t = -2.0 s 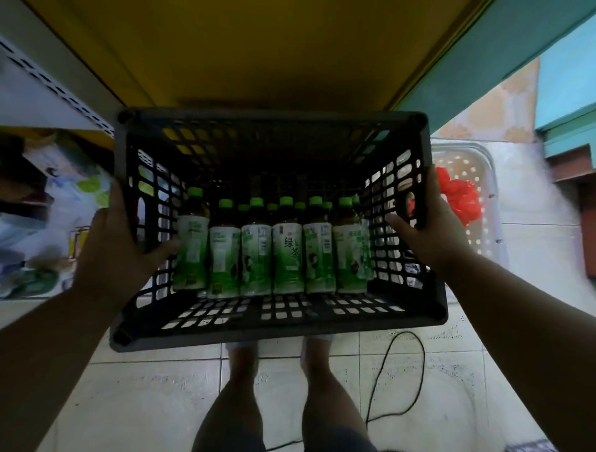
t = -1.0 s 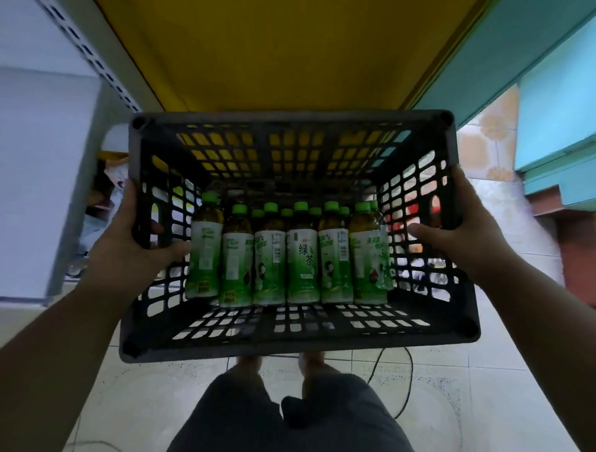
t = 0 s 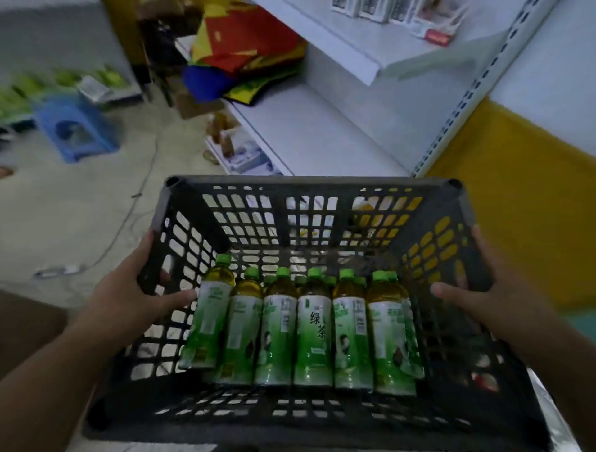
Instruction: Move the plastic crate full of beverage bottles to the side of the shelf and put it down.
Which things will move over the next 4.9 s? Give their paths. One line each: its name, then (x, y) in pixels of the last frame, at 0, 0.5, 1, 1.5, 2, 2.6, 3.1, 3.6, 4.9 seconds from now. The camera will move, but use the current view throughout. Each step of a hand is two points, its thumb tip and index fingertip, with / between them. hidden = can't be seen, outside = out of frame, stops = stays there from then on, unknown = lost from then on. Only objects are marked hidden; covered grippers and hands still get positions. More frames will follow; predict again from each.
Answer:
black plastic crate: (315, 312) (127, 230) (15, 129) outside outside outside outside outside outside
left hand: (201, 294)/(167, 224) outside outside outside outside outside outside outside outside
right hand: (430, 288)/(477, 216) (210, 183)/(232, 128) (90, 86)/(94, 41) (1, 23)/outside outside outside outside outside outside

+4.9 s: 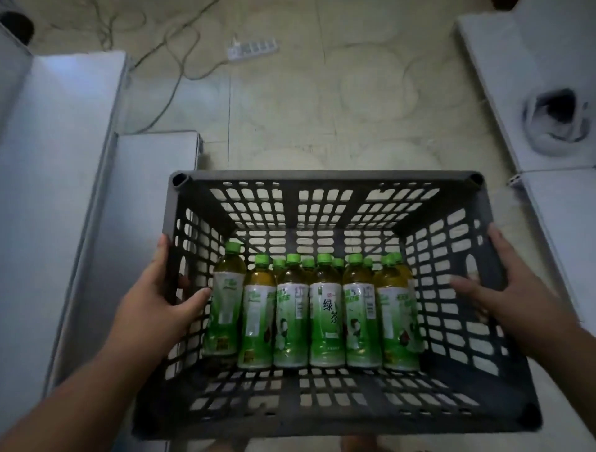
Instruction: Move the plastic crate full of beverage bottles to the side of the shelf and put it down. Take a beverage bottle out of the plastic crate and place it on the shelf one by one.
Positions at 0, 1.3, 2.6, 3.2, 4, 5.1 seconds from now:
black plastic crate: (331, 300) (312, 279) stops
green tea bottle: (258, 314) (258, 314) (258, 303) (212, 314) outside outside
left hand: (210, 290)/(162, 229) (256, 307)/(228, 264) (255, 299)/(218, 263) (229, 319)/(193, 270) outside outside
right hand: (449, 277)/(494, 218) (295, 310)/(312, 282) (250, 290)/(260, 277) (197, 292)/(210, 259) outside outside

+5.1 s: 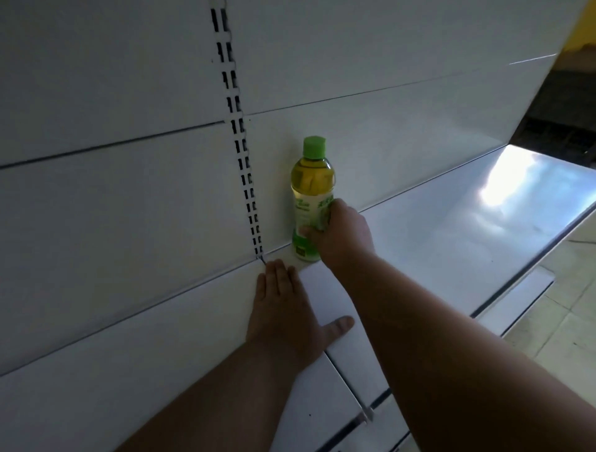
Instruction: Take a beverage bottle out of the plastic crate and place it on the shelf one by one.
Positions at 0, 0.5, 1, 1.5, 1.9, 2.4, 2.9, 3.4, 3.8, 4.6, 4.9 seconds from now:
green tea bottle: outside outside outside outside outside outside outside outside outside (405, 243) (384, 232)
left hand: (349, 320)/(286, 260) (352, 318)/(291, 261) outside outside outside outside outside outside outside/(529, 315) (405, 314)/(344, 263) (398, 311)/(341, 260)
right hand: (302, 229)/(323, 215) (337, 252)/(371, 212) outside outside outside outside outside outside outside (385, 261)/(413, 220) (369, 269)/(393, 229)

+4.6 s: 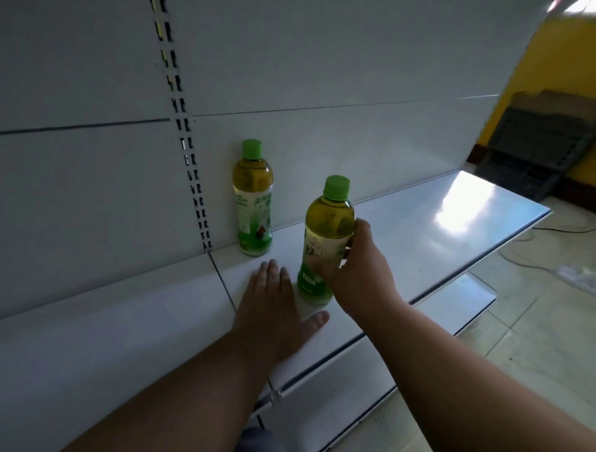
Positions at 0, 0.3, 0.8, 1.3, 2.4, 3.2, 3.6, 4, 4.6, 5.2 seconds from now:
green tea bottle: (325, 242) (315, 233) (291, 197) (284, 196) stops
green tea bottle: outside outside outside outside outside outside outside outside (376, 258) (348, 226)
left hand: (327, 308)/(284, 261) (323, 306)/(281, 258) (323, 313)/(281, 261) (324, 309)/(284, 260) outside outside/(532, 451) outside outside/(573, 416) (355, 332)/(326, 251) (339, 284)/(303, 243)
right hand: (308, 258)/(339, 223) (299, 266)/(326, 232) (278, 228)/(300, 205) (296, 235)/(324, 204) outside outside outside outside (344, 224)/(394, 191) (325, 250)/(353, 224)

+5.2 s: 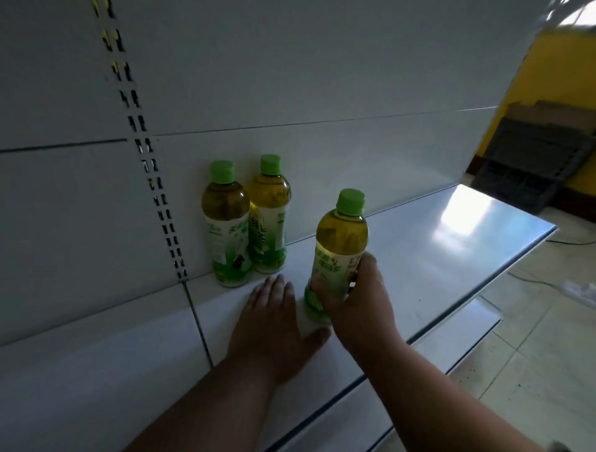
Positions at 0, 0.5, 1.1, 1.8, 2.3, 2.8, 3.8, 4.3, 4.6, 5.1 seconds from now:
green tea bottle: (336, 257) (309, 213) (302, 207) stops
green tea bottle: outside outside outside outside outside outside outside (487, 360) (394, 268) (365, 246)
left hand: (327, 322)/(288, 271) (325, 323)/(286, 270) (325, 321)/(290, 272) outside outside outside outside outside/(423, 331) (396, 343)/(348, 266) (364, 310)/(317, 262)
right hand: (311, 284)/(343, 252) (297, 238)/(317, 219) (314, 255)/(336, 230) outside outside outside outside (439, 336)/(516, 272) (365, 258)/(408, 221) (349, 265)/(378, 227)

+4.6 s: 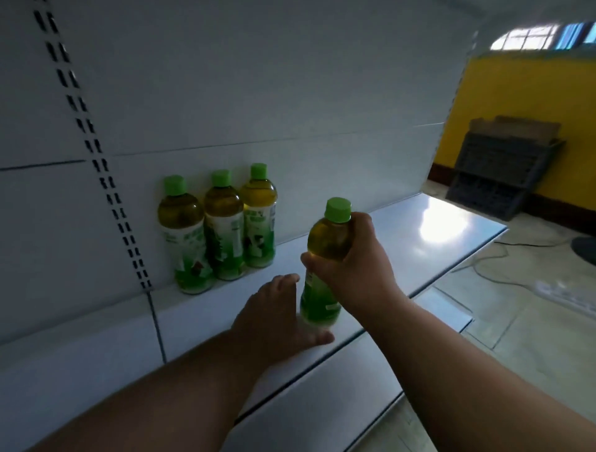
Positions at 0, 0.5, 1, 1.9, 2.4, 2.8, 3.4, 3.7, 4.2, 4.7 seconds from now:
green tea bottle: (327, 263) (314, 247) (301, 222) (289, 216) stops
left hand: (337, 333)/(299, 267) (314, 307)/(275, 267) (310, 311)/(274, 267) (307, 311)/(292, 277) outside outside outside outside outside outside
right hand: (299, 255)/(335, 220) (298, 265)/(325, 230) (296, 254)/(309, 235) (316, 286)/(324, 250) outside outside outside outside outside outside

